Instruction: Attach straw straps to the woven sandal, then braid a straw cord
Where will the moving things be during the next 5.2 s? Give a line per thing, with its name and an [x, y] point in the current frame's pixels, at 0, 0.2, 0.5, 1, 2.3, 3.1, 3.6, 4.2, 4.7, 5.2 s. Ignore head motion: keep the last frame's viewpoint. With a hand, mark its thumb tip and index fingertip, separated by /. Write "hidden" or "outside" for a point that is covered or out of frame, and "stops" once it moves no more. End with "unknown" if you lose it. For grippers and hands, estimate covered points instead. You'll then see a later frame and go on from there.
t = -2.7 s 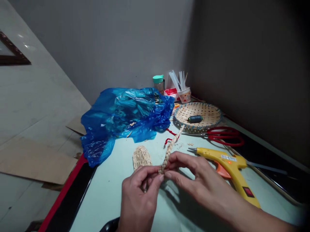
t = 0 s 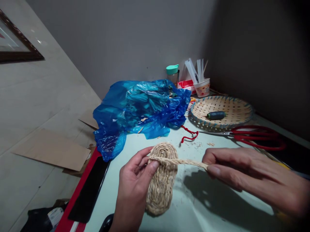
woven straw sandal sole: [161, 180] [159, 174] [162, 167] [167, 168] [165, 193] [167, 194] [169, 192] [169, 193] [168, 191] [168, 188]
braided straw strap: [179, 162] [185, 162] [183, 167] [178, 171] [170, 176] [172, 179] [173, 179] [173, 180] [171, 176] [171, 172]
left hand: [160, 160]/[156, 148] [157, 157]/[152, 147] [160, 162]/[158, 150] [162, 163]/[165, 155] [167, 161]/[167, 158] [171, 163]/[172, 156] [173, 163]/[176, 153] [172, 161]/[175, 152] [173, 160]/[174, 152] [170, 159]/[169, 151]

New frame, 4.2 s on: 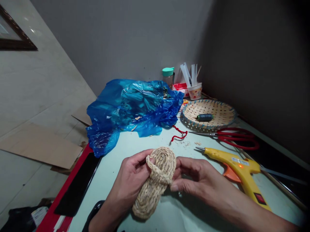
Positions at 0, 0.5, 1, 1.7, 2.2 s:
woven straw sandal sole: [154, 184] [154, 183] [154, 180] [157, 176] [162, 176]
braided straw strap: [158, 173] [158, 169] [158, 166] [159, 146] [163, 147]
left hand: [159, 156]/[164, 149] [160, 155]/[162, 148] [158, 154]/[158, 148] [155, 152]/[152, 150] [158, 158]/[152, 155]
right hand: [168, 185]/[169, 184] [168, 180]/[165, 180] [167, 177]/[170, 174] [174, 159]/[174, 164] [181, 161]/[175, 157]

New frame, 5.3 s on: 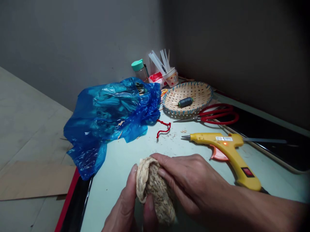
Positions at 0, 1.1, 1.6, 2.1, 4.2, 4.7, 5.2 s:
woven straw sandal sole: [159, 192] [155, 186] [156, 183] [157, 184] [134, 162] [130, 156] [130, 156]
braided straw strap: [143, 171] [142, 159] [144, 155] [145, 153] hidden hidden hidden
left hand: [143, 191]/[137, 168] [137, 178]/[132, 157] [140, 172]/[121, 150] [139, 174]/[132, 152] [131, 153]/[126, 147] [122, 154]/[119, 147] [132, 160]/[133, 152]
right hand: [161, 176]/[154, 179] [161, 171]/[158, 173] [166, 172]/[157, 168] [166, 168]/[158, 166] [184, 93]/[185, 91] [183, 66]/[185, 74] [165, 98]/[174, 108]

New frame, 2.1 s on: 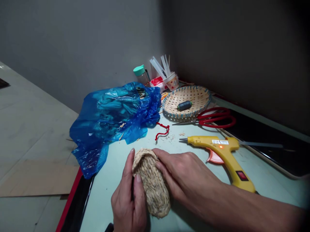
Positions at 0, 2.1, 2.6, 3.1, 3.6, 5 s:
woven straw sandal sole: [154, 184] [133, 163] [130, 157] stops
left hand: [136, 174]/[130, 152] [130, 153]/[126, 148] [122, 154]/[119, 148] [130, 160]/[131, 153] [119, 207]/[137, 190] [117, 207]/[127, 215]
right hand: [162, 169]/[154, 167] [182, 97]/[184, 95] [181, 71]/[183, 79] [157, 104]/[166, 112] [116, 207]/[128, 188] unknown

